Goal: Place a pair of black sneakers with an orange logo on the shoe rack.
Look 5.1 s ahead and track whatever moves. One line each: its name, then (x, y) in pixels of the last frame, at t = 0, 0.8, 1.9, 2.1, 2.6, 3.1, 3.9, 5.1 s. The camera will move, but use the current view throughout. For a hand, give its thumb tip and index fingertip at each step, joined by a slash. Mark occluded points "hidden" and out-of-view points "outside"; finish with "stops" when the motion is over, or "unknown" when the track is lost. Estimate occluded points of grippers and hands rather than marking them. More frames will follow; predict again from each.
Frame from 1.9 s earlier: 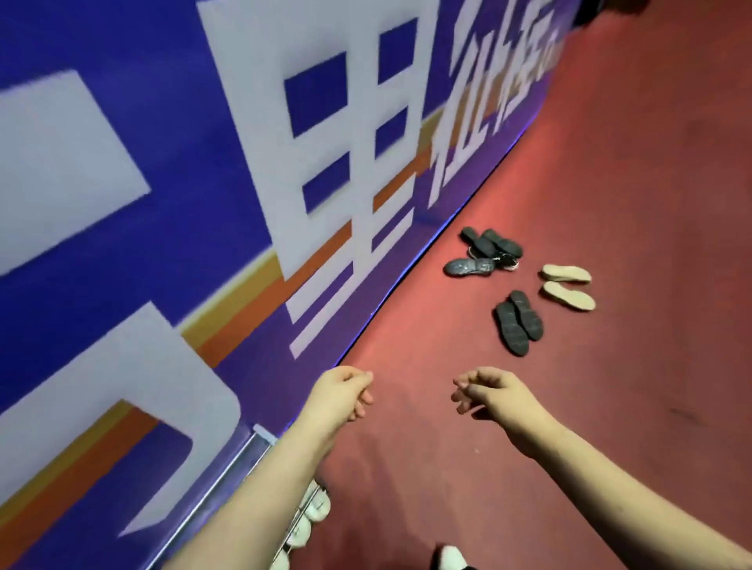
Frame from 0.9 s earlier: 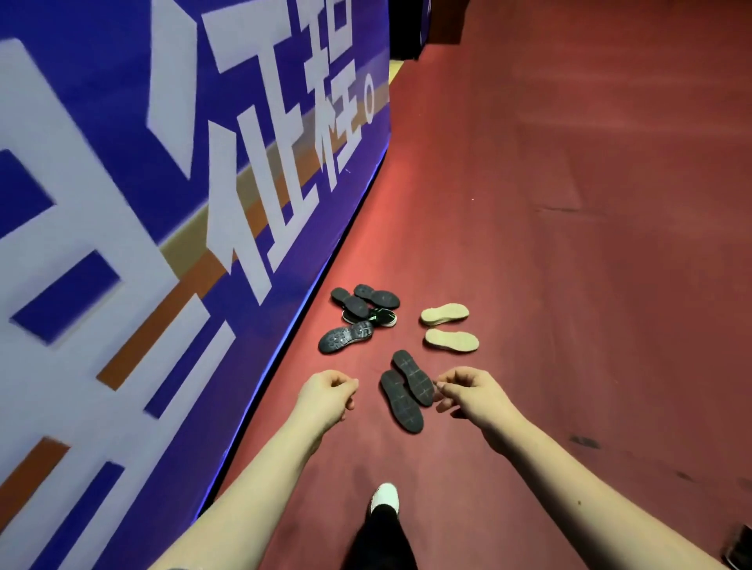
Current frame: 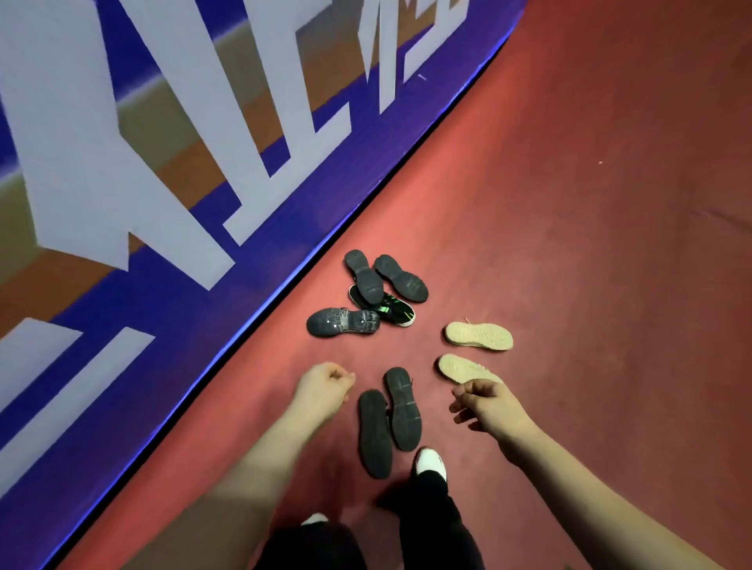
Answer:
black sneaker with orange logo: (375, 434) (375, 434) (372, 433) (376, 434) (374, 424) (359, 380) (357, 392) (360, 409)
black sneaker with orange logo: (403, 408) (403, 408) (401, 413) (400, 413) (399, 417) (399, 386) (400, 391) (402, 416)
left hand: (351, 375)/(352, 385) (326, 424)/(317, 431) (367, 403)/(364, 403) (375, 404)/(371, 401) (370, 396)/(372, 387) (347, 394)/(358, 386) (340, 386)/(340, 391) (346, 413)/(341, 418)
right hand: (459, 393)/(457, 401) (399, 422)/(396, 424) (407, 401)/(406, 391) (406, 399)/(407, 391) (397, 403)/(402, 402) (417, 399)/(410, 395) (407, 416)/(412, 415) (411, 432)/(409, 434)

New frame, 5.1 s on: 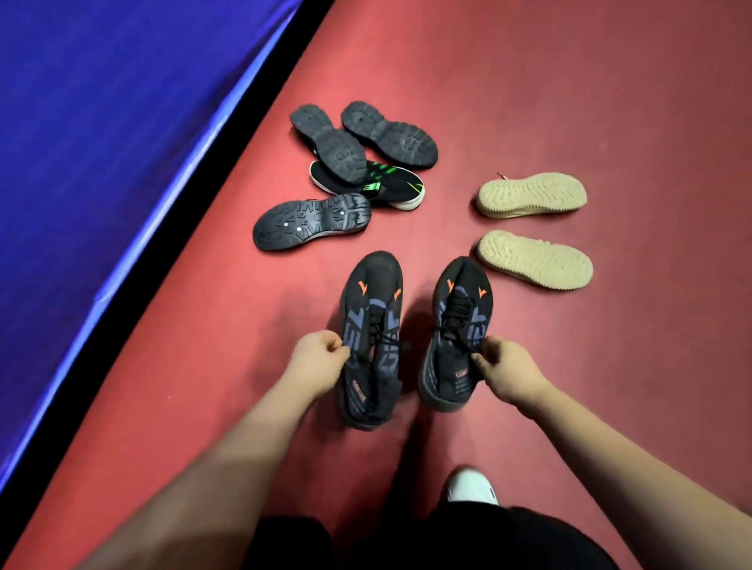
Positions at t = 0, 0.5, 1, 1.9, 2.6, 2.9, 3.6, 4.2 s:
black sneaker with orange logo: (371, 338) hidden hidden hidden hidden hidden hidden outside
black sneaker with orange logo: (456, 333) hidden hidden hidden hidden hidden hidden outside

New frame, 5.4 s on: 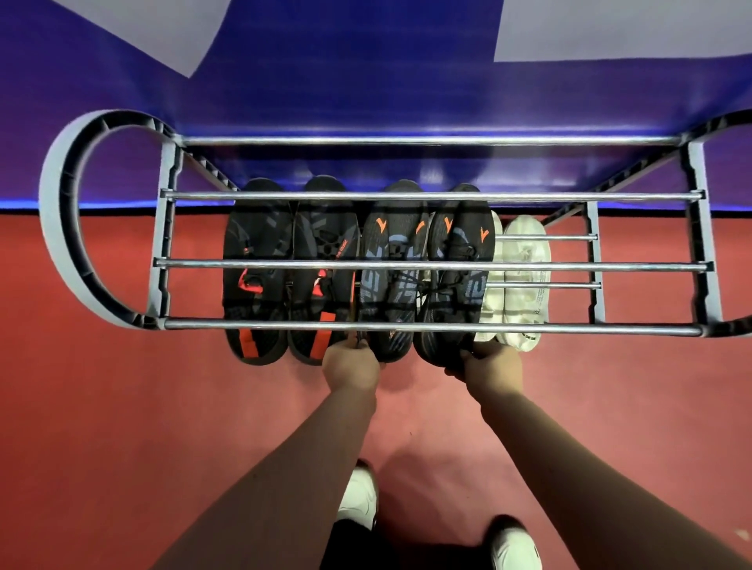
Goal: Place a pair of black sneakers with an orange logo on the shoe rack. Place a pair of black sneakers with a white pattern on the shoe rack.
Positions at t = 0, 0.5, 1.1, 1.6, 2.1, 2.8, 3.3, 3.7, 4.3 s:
left hand: (365, 345)/(374, 344) (378, 350)/(379, 334) (730, 503)/outside unknown
right hand: (465, 359)/(451, 355) (471, 372)/(463, 337) outside unknown

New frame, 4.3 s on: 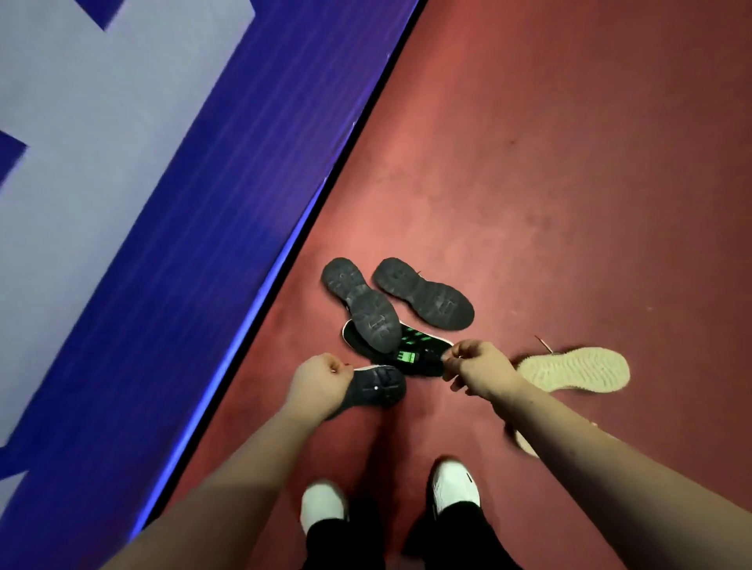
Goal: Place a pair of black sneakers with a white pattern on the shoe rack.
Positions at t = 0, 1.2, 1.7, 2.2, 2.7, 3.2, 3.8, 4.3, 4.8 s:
black sneaker with white pattern: (362, 304) (379, 314) (325, 294) (328, 307) (321, 317) (327, 317) (329, 320) (367, 331) (368, 307)
black sneaker with white pattern: (423, 294) (423, 294) (418, 291) (415, 300) (405, 307) (387, 315) (419, 291) (379, 270) (333, 302)
left hand: (349, 363)/(345, 376) (327, 312)/(320, 275) (312, 307)/(306, 322) (313, 313)/(313, 327) (305, 322)/(305, 331) (312, 319)/(310, 329) (314, 323)/(310, 333) (316, 308)/(318, 316) (322, 317)/(312, 316)
right hand: (448, 358)/(446, 364) (390, 300)/(380, 323) (438, 294)/(454, 295) (441, 315)/(441, 306) (463, 310)/(468, 298) (411, 291)/(420, 298) (420, 300)/(419, 303) (387, 286)/(392, 299) (388, 304)/(393, 304)

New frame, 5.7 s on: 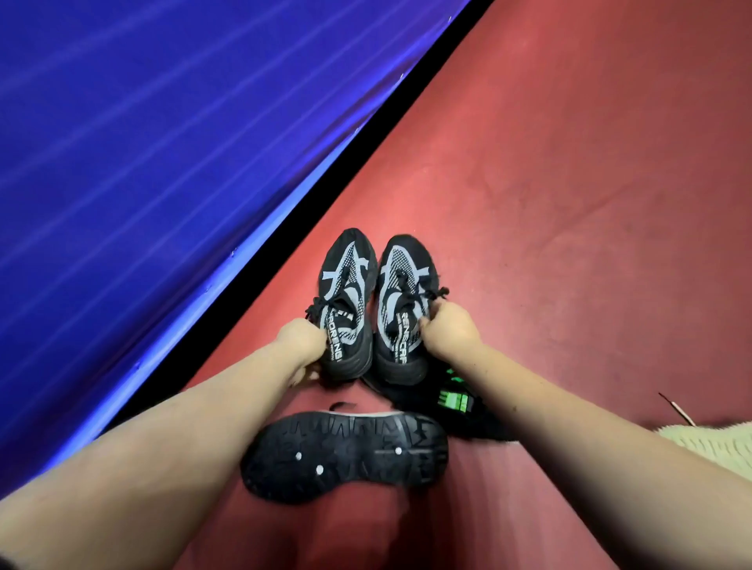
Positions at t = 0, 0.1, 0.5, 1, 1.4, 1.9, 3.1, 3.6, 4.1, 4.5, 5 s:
black sneaker with white pattern: (404, 309) (418, 318) (678, 550) hidden hidden hidden hidden hidden hidden hidden hidden
black sneaker with white pattern: (345, 304) (348, 324) outside hidden hidden hidden hidden hidden hidden hidden hidden
left hand: (321, 334)/(327, 343) (325, 348)/(328, 355) outside unknown
right hand: (426, 315)/(427, 315) (442, 322)/(439, 322) (704, 550)/outside unknown

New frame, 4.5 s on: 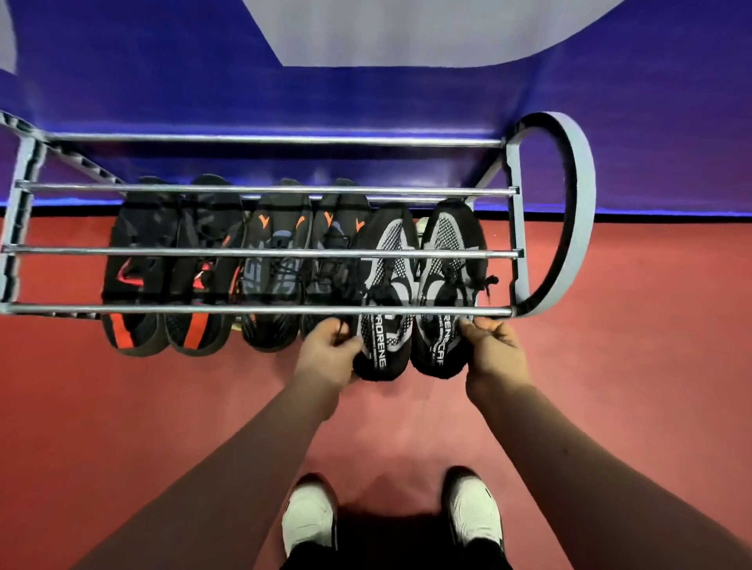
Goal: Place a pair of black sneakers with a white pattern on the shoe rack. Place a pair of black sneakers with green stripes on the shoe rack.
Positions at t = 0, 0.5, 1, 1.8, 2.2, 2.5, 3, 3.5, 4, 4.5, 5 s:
black sneaker with white pattern: (449, 288) (462, 283) (454, 288) (449, 266) (451, 259) (455, 272) (455, 272) (455, 272) hidden hidden hidden
black sneaker with white pattern: (385, 291) (400, 265) (404, 266) (393, 263) (394, 257) (399, 268) (399, 268) (399, 268) hidden hidden hidden
left hand: (361, 338)/(358, 339) (368, 315)/(363, 296) (380, 316)/(380, 321) (383, 318)/(386, 323) (381, 322)/(382, 328) (394, 326)/(395, 338) (478, 408)/(474, 413) unknown
right hand: (456, 323)/(472, 323) (441, 335)/(440, 344) (443, 359)/(441, 355) (446, 327)/(462, 327) (450, 321)/(446, 326) (440, 344)/(443, 351) (562, 405)/(567, 416) unknown

